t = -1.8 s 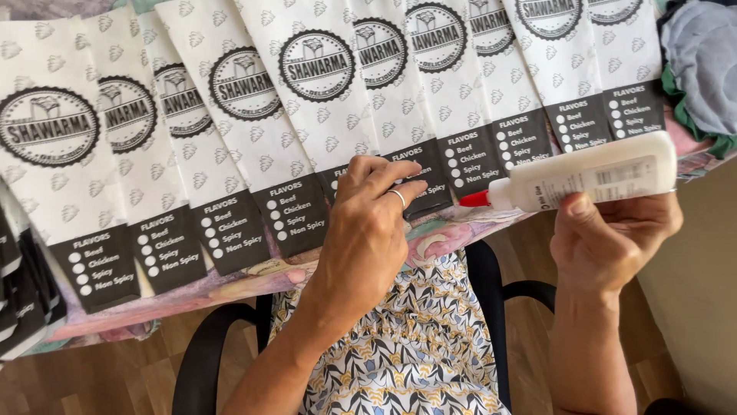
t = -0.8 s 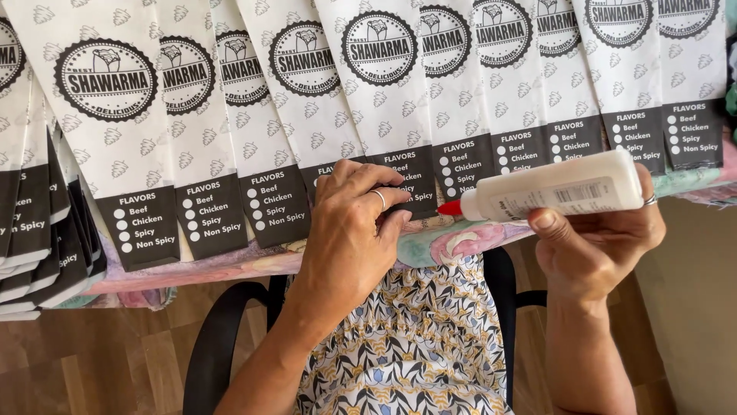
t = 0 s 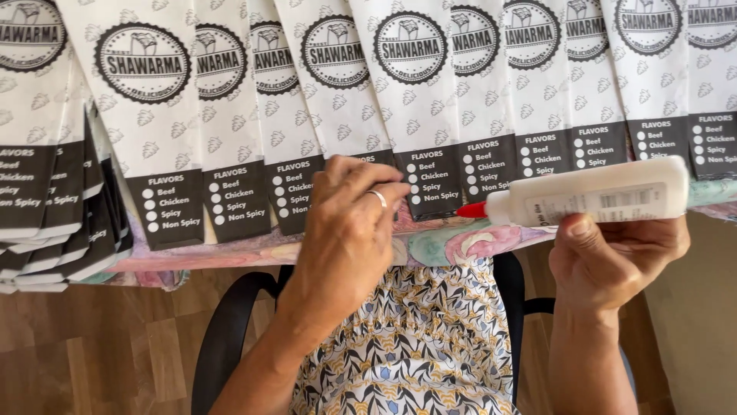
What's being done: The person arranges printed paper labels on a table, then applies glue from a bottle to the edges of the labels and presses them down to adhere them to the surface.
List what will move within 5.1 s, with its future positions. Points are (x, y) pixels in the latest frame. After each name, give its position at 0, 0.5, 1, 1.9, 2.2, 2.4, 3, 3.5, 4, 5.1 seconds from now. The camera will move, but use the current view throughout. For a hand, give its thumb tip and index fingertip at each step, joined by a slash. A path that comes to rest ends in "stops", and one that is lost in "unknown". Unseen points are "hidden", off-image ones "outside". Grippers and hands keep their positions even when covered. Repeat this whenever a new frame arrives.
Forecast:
white glue bottle with red tip: (587, 194) (433, 197) (490, 196) (436, 190) (362, 199) (358, 199) (352, 203) (425, 185) (255, 207) (364, 188)
left hand: (394, 204)/(403, 185) (367, 246)/(367, 195) (369, 220)/(369, 197) (307, 227)/(301, 200) (303, 250)/(298, 203) (305, 248)/(295, 207) (270, 232)/(294, 206) (240, 218)/(239, 204) (229, 259)/(223, 218) (200, 236)/(210, 215)
right hand: (574, 219)/(610, 202) (430, 227)/(470, 187) (485, 222)/(555, 192) (443, 215)/(493, 169) (368, 221)/(403, 186) (370, 224)/(401, 174) (358, 228)/(393, 213) (430, 206)/(472, 188) (270, 226)/(309, 203) (376, 213)/(417, 171)

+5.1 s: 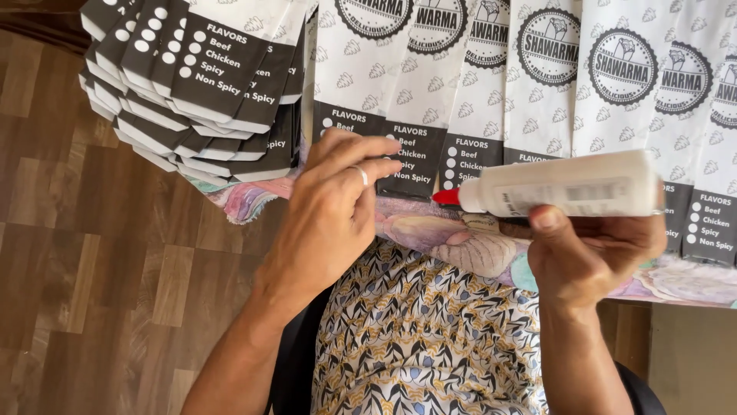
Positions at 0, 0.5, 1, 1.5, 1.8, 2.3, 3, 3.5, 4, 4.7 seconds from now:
white glue bottle with red tip: (558, 187) (430, 153) (447, 155) (390, 157) (441, 174) outside outside stops
left hand: (369, 180)/(392, 163) (328, 181)/(332, 152) (328, 178)/(328, 153) (296, 170)/(328, 155) (292, 167)/(330, 155) (467, 141)/(489, 145) outside outside outside outside
right hand: (542, 215)/(607, 188) (421, 181)/(475, 170) (450, 182)/(496, 164) (390, 182)/(435, 170) (431, 196)/(480, 177) outside outside outside outside outside

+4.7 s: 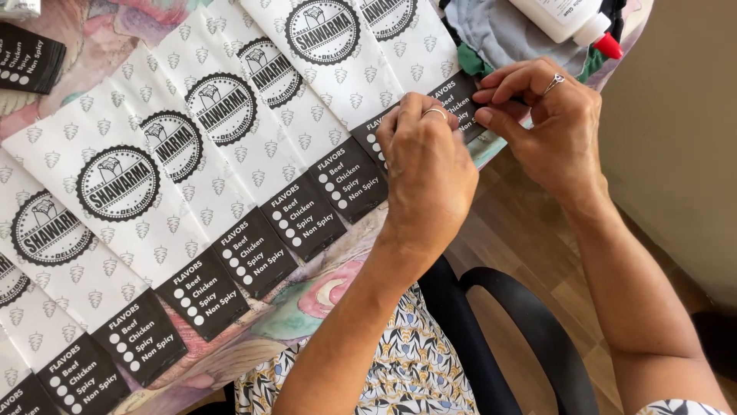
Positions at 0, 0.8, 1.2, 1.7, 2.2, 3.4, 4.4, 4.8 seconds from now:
left hand: (460, 134)/(458, 126) (449, 147)/(461, 123) (416, 189)/(405, 160) (418, 191)/(415, 187) (408, 179)/(403, 193) (422, 171)/(408, 156) (368, 228)/(349, 200) (376, 228)/(366, 214)
right hand: (473, 112)/(497, 103) (507, 93)/(492, 104) (452, 162)/(445, 140) (465, 166)/(452, 169) (438, 157)/(450, 161) (422, 152)/(436, 140) (393, 213)/(373, 190) (406, 206)/(396, 199)

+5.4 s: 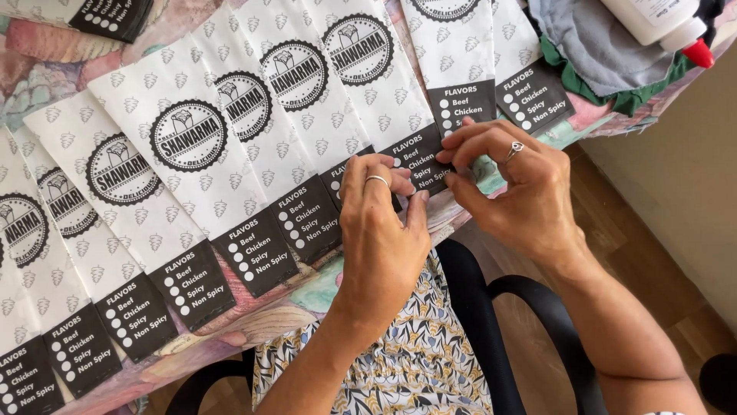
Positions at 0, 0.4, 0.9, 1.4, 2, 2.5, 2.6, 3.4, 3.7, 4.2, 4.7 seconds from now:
left hand: (420, 192)/(406, 193) (412, 196)/(413, 178) (405, 225)/(419, 205) (378, 239)/(364, 213) (371, 221)/(362, 228) (358, 234)/(351, 220) (357, 229)/(353, 213) (351, 251)/(347, 239) (327, 268)/(300, 245) (330, 263)/(319, 254) (314, 251)/(299, 255)
right hand: (442, 169)/(454, 166) (434, 165)/(447, 160) (448, 153)/(438, 155) (400, 227)/(386, 205) (398, 200)/(404, 206) (389, 195)/(394, 188) (389, 195)/(394, 189) (389, 205)/(363, 200) (354, 242)/(330, 221) (356, 246)/(348, 239) (329, 236)/(335, 219)

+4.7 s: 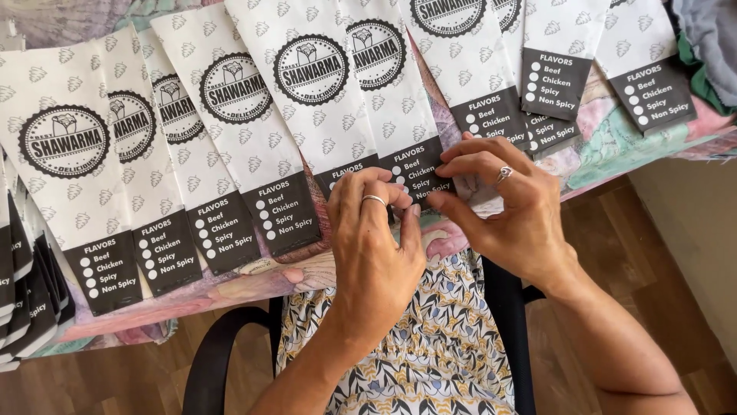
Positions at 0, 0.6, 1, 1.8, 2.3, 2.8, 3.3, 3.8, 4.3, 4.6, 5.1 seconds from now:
left hand: (409, 206)/(401, 204) (421, 208)/(408, 189) (369, 242)/(353, 224) (362, 241)/(354, 233) (360, 226)/(352, 223) (350, 225)/(336, 224) (364, 216)/(340, 206) (349, 236)/(357, 214) (304, 255)/(281, 236) (309, 256)/(286, 229) (302, 237)/(285, 244)
right hand: (432, 192)/(445, 174) (442, 189)/(444, 181) (457, 168)/(438, 162) (401, 229)/(396, 222) (400, 216)/(387, 214) (370, 214)/(381, 191) (390, 205)/(387, 194) (395, 203)/(376, 197) (313, 253)/(298, 229) (334, 242)/(322, 237) (327, 221)/(331, 221)

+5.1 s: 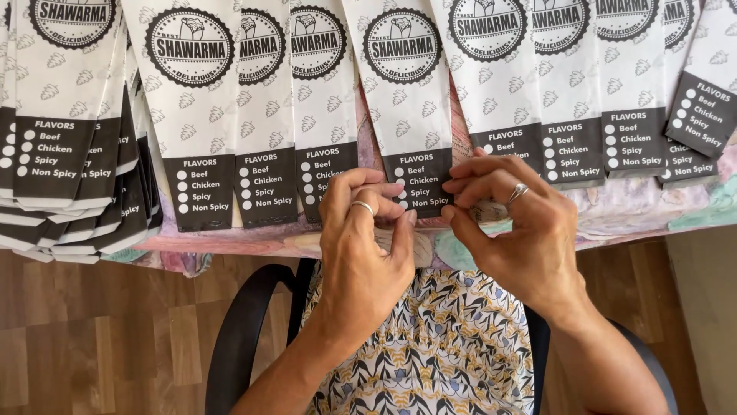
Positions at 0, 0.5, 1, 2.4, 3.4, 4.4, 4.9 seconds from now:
left hand: (410, 214)/(398, 217) (418, 205)/(391, 184) (341, 223)/(329, 204) (346, 245)/(334, 212) (339, 225)/(335, 221) (320, 205)/(309, 199) (330, 199)/(315, 178)
right hand: (448, 204)/(459, 204) (446, 203)/(449, 192) (484, 185)/(471, 171) (389, 230)/(381, 224) (386, 218)/(379, 214) (355, 207)/(377, 193) (365, 206)/(371, 193)

